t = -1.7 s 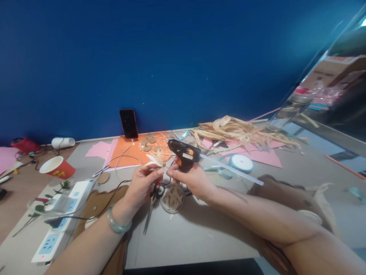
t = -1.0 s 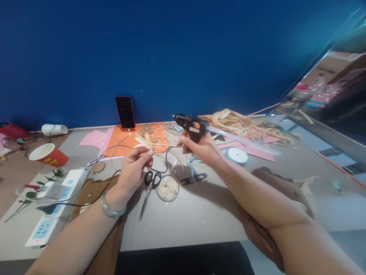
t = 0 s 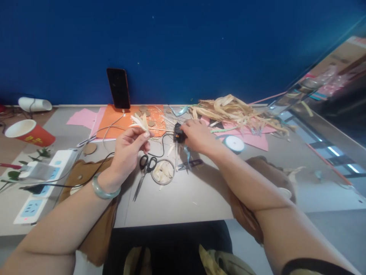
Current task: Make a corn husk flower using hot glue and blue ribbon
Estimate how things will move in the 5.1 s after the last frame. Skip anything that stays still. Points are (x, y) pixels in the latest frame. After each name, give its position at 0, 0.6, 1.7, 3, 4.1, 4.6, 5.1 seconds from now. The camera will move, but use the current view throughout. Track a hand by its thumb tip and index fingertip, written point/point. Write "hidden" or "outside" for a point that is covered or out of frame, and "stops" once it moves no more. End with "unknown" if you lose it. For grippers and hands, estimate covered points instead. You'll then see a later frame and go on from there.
corn husk flower: (141, 123) (144, 125) (144, 124) (151, 129) (159, 139) (160, 141) (158, 143)
corn husk petal: hidden hidden hidden (168, 153) (169, 135) (170, 136) (174, 133)
left hand: (149, 133)/(145, 135) (152, 135)/(147, 137) (151, 134)/(146, 136) (156, 138)/(151, 140) (163, 148)/(159, 150) stops
right hand: (186, 137)/(181, 132) (169, 158)/(171, 164) (172, 159)/(165, 157) (172, 147)/(172, 148) (166, 143)/(168, 144) (166, 142)/(170, 145) (171, 140)/(173, 143)

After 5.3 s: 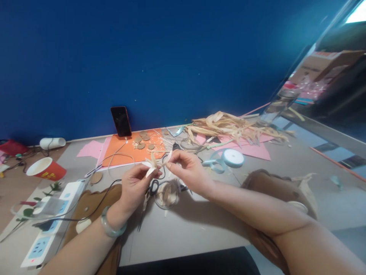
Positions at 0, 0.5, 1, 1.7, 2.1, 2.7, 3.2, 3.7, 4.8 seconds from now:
corn husk flower: (152, 165) (158, 171) (158, 173) (158, 172) (158, 172) (158, 174) (157, 175) (149, 162) (140, 152)
corn husk petal: (169, 156) (168, 161) (166, 162) (165, 162) (165, 163) (165, 164) (166, 163) (157, 155) (148, 146)
left hand: (159, 170)/(158, 173) (155, 175)/(158, 174) (155, 176)/(156, 175) (155, 177)/(158, 176) (155, 176)/(159, 175) (156, 177)/(159, 175) (156, 177)/(158, 175) (156, 166)/(155, 168) (148, 159)/(147, 162)
right hand: (167, 163)/(170, 166) (165, 167)/(169, 172) (166, 171)/(170, 173) (166, 171)/(168, 173) (166, 171)/(167, 173) (166, 172)/(168, 175) (165, 173)/(166, 175) (185, 141)/(183, 141) (188, 149)/(181, 141)

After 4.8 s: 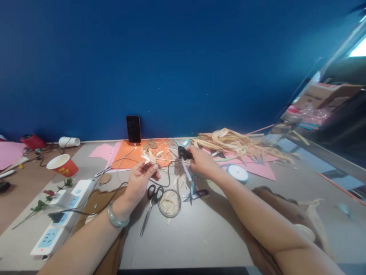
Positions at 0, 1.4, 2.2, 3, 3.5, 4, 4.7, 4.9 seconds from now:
black hot glue gun: (185, 154) (181, 170) stops
corn husk petal: (159, 154) (157, 161) (158, 157) stops
right hand: (194, 160)/(187, 152) (180, 179)/(179, 181) (180, 178)/(172, 174) (180, 177)/(186, 184) (180, 176)/(182, 179) (180, 176)/(182, 180) stops

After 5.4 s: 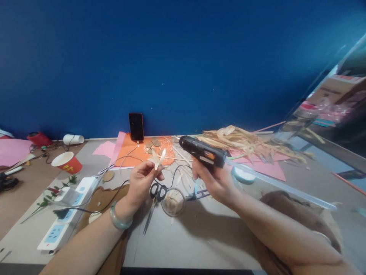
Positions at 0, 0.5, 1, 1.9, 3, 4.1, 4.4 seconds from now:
black hot glue gun: (204, 153) (183, 154) (186, 164) (195, 163) stops
corn husk flower: (157, 160) (158, 168) (163, 177) (170, 177) (170, 178) stops
corn husk petal: (163, 154) (163, 159) (167, 166) hidden hidden hidden hidden
left hand: (162, 166)/(158, 171) (163, 173)/(159, 174) (163, 179)/(162, 179) (175, 186)/(172, 187) (173, 183)/(170, 186) (173, 184)/(169, 189) (172, 184)/(169, 190)
right hand: (194, 161)/(195, 172) (191, 163)/(185, 153) (197, 169)/(191, 163) (178, 181)/(175, 182) (176, 179)/(177, 183) (177, 182)/(180, 186) (177, 181)/(180, 186)

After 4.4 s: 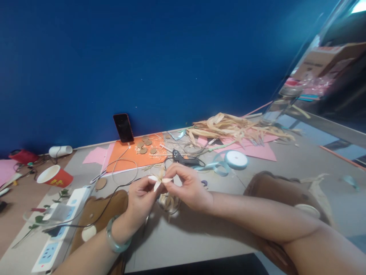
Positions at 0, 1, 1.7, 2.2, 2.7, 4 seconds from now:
left hand: (163, 183)/(160, 190) (162, 183)/(159, 190) (161, 186)/(159, 191) (161, 184)/(161, 189) (158, 188)/(162, 188) (150, 179)/(155, 177)
right hand: (166, 180)/(169, 185) (164, 181)/(168, 184) (164, 182)/(167, 185) (165, 180)/(167, 182) (166, 182)/(167, 184) (167, 175)/(168, 176)

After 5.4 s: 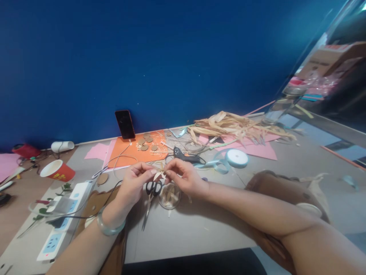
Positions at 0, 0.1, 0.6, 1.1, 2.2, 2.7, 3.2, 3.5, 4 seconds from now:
corn husk flower: (160, 172) (160, 172) (161, 171) (161, 178) (161, 188) (161, 173) (161, 166) (162, 168) (159, 171)
left hand: (156, 170)/(151, 172) (156, 170)/(151, 173) (157, 171)/(150, 173) (158, 175)/(157, 173) (163, 181)/(161, 181) (146, 159)/(156, 164) (165, 173)/(161, 173) (165, 174)/(161, 176) (162, 172)/(158, 178)
right hand: (165, 172)/(166, 172) (165, 171)/(167, 172) (166, 171)/(167, 171) (163, 176)/(165, 177) (163, 187)/(165, 184) (165, 175)/(167, 175) (165, 169)/(168, 169) (164, 173)/(168, 172) (163, 179)/(165, 173)

